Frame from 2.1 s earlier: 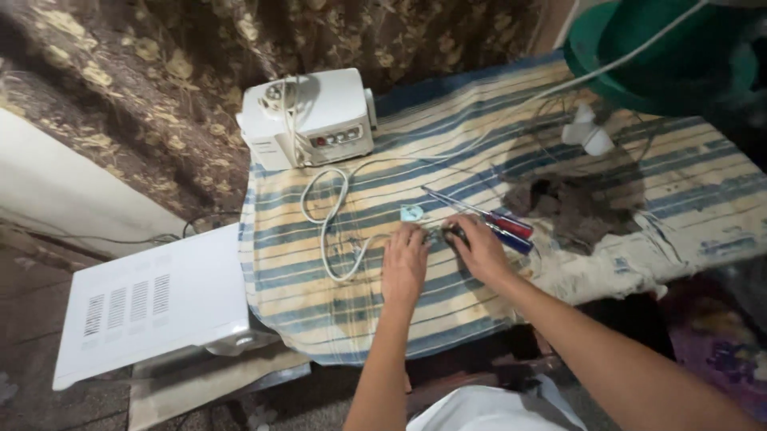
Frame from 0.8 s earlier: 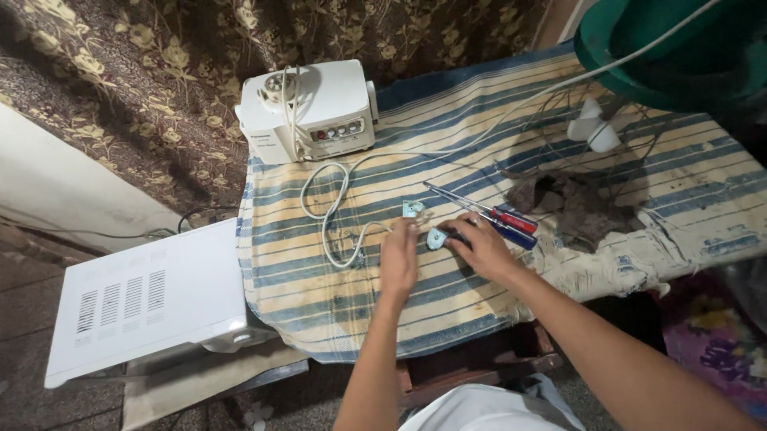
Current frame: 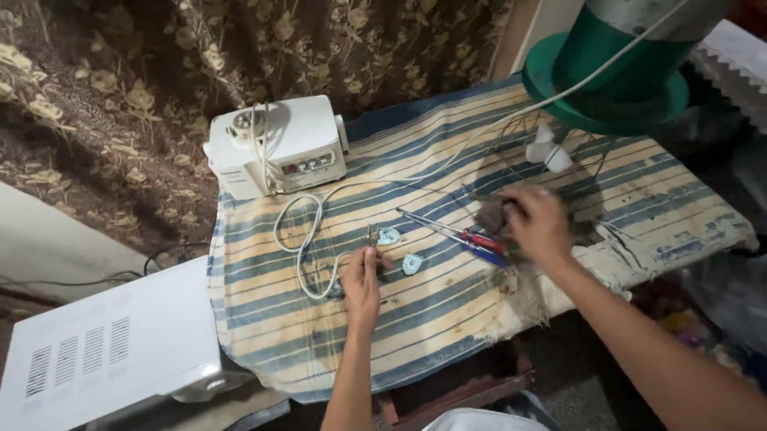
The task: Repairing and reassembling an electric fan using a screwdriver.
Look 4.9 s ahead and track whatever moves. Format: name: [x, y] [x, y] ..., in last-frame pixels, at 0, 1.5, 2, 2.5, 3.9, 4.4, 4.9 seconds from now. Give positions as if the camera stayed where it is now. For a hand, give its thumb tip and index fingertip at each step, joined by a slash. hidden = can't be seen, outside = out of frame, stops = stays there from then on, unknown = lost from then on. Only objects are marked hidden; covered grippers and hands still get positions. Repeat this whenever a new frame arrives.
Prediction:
grey-brown cleaning rag: [503, 214] [421, 235] [428, 217] [436, 232] [415, 207] [430, 236] [452, 235]
white fan power cord: [312, 235] [312, 240] [310, 236] [310, 238] [306, 243] [313, 240] [343, 241]
left hand: [368, 248]/[382, 255] [419, 241]/[431, 252] [408, 231]/[421, 246] [421, 249]/[425, 245] [403, 239]/[400, 232] [414, 239]/[411, 235] [444, 240]/[438, 238]
right hand: [507, 207]/[504, 193] [428, 208]/[421, 217] [423, 212]/[413, 211] [444, 203]/[442, 221] [421, 226]/[420, 220] [417, 222]/[423, 224] [457, 192]/[448, 213]

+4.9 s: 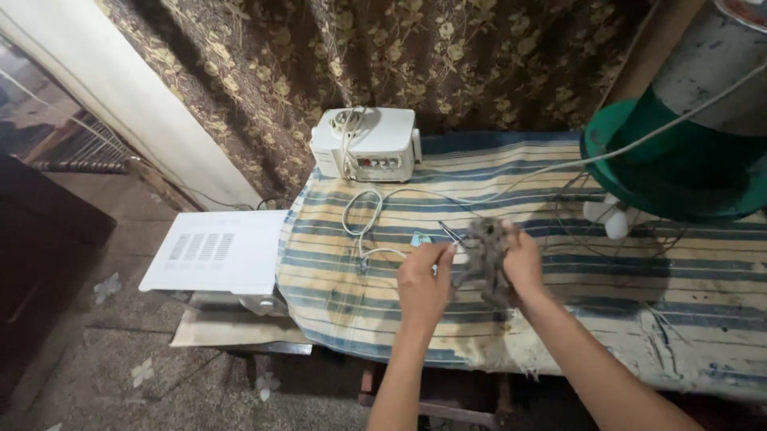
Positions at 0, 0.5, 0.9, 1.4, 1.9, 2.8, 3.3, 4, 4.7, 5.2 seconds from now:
grey-brown cleaning rag: [488, 259] [463, 265] [494, 251] [448, 255] [467, 277] [545, 250] [545, 250] [545, 250] [556, 253] [476, 240]
white fan power cord: [372, 223] [371, 226] [378, 227] [386, 232] [390, 236] [388, 240] [388, 241] [387, 240] [393, 230] [393, 230]
light blue plug half with pins: [432, 270] [432, 270] [432, 270] [432, 270] [432, 270] [432, 270] [432, 270] [432, 270] [437, 264] [463, 264]
left hand: [454, 251]/[451, 248] [445, 258]/[439, 251] [432, 260]/[433, 257] [439, 264]/[444, 274] [446, 280]/[455, 290] [458, 289]/[454, 283] [449, 292]/[444, 285] [409, 291]/[409, 284] [440, 275]/[423, 256] [464, 259]/[472, 263]
right hand: [508, 221]/[498, 239] [462, 239]/[465, 248] [523, 215]/[491, 215] [444, 254]/[445, 248] [471, 255]/[471, 258] [485, 271]/[473, 269] [478, 275]/[465, 274] [513, 251]/[506, 242] [542, 256]/[545, 242] [476, 260]/[474, 229]

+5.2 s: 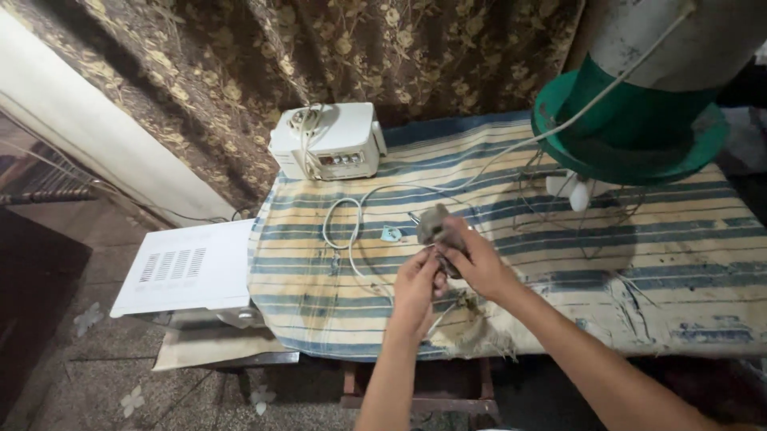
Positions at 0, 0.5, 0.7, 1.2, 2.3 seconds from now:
grey-brown cleaning rag: [437, 232] [469, 233] [482, 235] [461, 229] [465, 247]
light blue plug half with pins: [433, 256] [464, 253] [456, 248] [453, 247] [446, 248]
left hand: [433, 251]/[441, 254] [460, 262]/[466, 264] [448, 258]/[458, 261] [454, 260]/[461, 261] [449, 262]/[444, 228]
right hand: [443, 251]/[439, 220] [478, 216]/[475, 230] [505, 216]/[481, 218] [465, 215]/[468, 219] [456, 241]/[452, 242]

